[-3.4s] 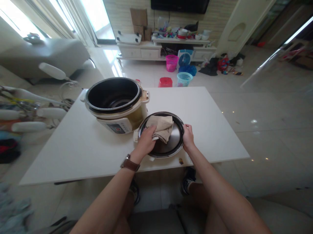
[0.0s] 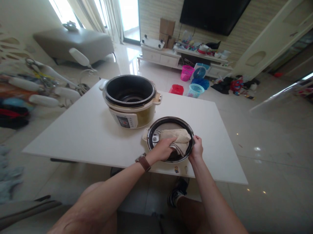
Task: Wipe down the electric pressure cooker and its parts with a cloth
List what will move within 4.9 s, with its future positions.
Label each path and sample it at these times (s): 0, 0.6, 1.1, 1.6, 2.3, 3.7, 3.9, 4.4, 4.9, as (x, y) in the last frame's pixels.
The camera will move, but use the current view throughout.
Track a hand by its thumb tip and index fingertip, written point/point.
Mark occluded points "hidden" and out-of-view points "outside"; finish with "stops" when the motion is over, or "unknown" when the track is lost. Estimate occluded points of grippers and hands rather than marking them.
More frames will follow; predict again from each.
beige patterned cloth: (174, 138) (168, 130) (168, 133) (168, 133) (175, 141) (178, 140) (177, 136) (168, 129) (173, 136)

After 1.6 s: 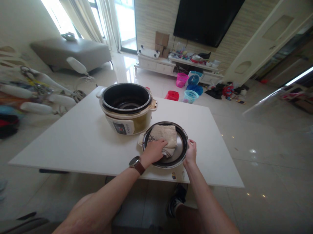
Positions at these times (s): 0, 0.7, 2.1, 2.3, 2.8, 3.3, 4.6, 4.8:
beige patterned cloth: (164, 138) (172, 146) (174, 145) (173, 141) (165, 135) (170, 141) stops
left hand: (160, 151)/(167, 147) (169, 160)/(174, 158) (172, 155)/(174, 152) (169, 148)/(174, 143) (160, 145)/(168, 139) (164, 153)/(172, 148) (166, 155)/(172, 150) (166, 155)/(171, 150)

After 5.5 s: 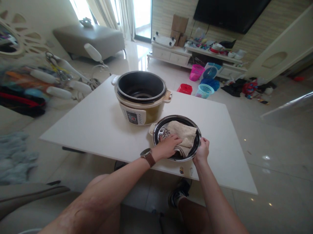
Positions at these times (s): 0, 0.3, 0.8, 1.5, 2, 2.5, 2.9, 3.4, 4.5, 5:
beige patterned cloth: (181, 136) (181, 136) (174, 118) (181, 131) (178, 136) (179, 130) (185, 142) (170, 114) (179, 129) (184, 135)
left hand: (174, 149)/(182, 144) (174, 150)/(182, 145) (169, 127)/(172, 117) (175, 134)/(182, 128) (167, 146)/(177, 142) (179, 140)/(183, 134) (181, 150)/(187, 150) (165, 126)/(170, 118) (177, 134)/(182, 123) (183, 144)/(187, 138)

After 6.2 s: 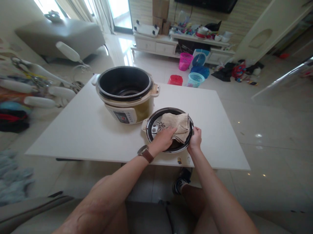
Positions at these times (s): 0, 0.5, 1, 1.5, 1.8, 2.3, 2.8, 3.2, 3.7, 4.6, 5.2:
beige patterned cloth: (176, 126) (179, 130) (180, 131) (180, 130) (168, 115) (165, 118) (175, 122) (209, 118) (214, 118) (196, 111) (175, 118)
left hand: (171, 138)/(178, 131) (177, 139)/(183, 134) (179, 141)/(185, 133) (178, 140)/(184, 132) (164, 120)/(166, 109) (156, 111)/(166, 110) (164, 116)/(171, 114) (149, 119)/(148, 117) (151, 121)/(152, 125) (156, 118)/(156, 121) (160, 119)/(159, 122)
right hand: (194, 127)/(193, 128) (194, 126)/(193, 128) (194, 126)/(193, 129) (193, 126)/(193, 128) (193, 126)/(192, 128) (197, 123)/(199, 123) (189, 123)/(185, 118) (219, 119)/(215, 112) (218, 118)/(221, 115) (186, 119)/(190, 115) (170, 127)/(170, 120)

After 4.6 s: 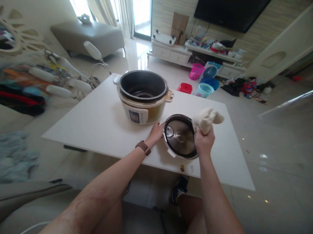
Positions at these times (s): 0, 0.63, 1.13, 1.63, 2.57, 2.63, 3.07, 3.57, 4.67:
round pressure cooker lid: (180, 136) (183, 137) (183, 138) (185, 137) (184, 137) (184, 136) (188, 138) stops
beige patterned cloth: (206, 121) (184, 125) (198, 128) (187, 126) (202, 132) (208, 130) (185, 126) hidden (188, 131)
left hand: (165, 122)/(164, 125) (170, 124)/(168, 126) (170, 123)/(169, 125) (169, 123)/(169, 124) (169, 123)/(169, 125) (168, 123)/(168, 125) (171, 125)/(170, 127) stops
right hand: (196, 127)/(200, 124) (177, 133)/(178, 126) (201, 124)/(200, 123) (182, 132)/(183, 126) (206, 128)/(205, 126) (213, 127)/(212, 126) (186, 141)/(180, 128) unknown

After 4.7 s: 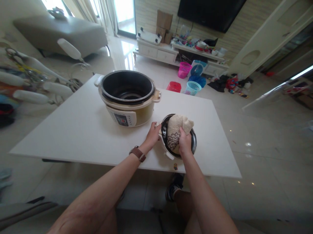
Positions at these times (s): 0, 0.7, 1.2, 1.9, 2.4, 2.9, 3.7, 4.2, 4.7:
round pressure cooker lid: (178, 136) (177, 136) (178, 136) (178, 137) (177, 135) (177, 136) (177, 131) (189, 118) (187, 117)
beige patterned cloth: (178, 130) (189, 128) (176, 131) (175, 133) (218, 132) (211, 153) stops
left hand: (161, 124)/(161, 125) (160, 124)/(160, 125) (159, 123)/(160, 125) (160, 123)/(160, 125) (159, 124)/(159, 125) (160, 123)/(160, 125) (155, 127)/(155, 127) (156, 129)/(153, 129) (154, 130)/(154, 130)
right hand: (181, 127)/(180, 125) (191, 124)/(191, 123) (179, 129)/(179, 128) (176, 134)/(175, 130) (225, 133)/(221, 129) unknown

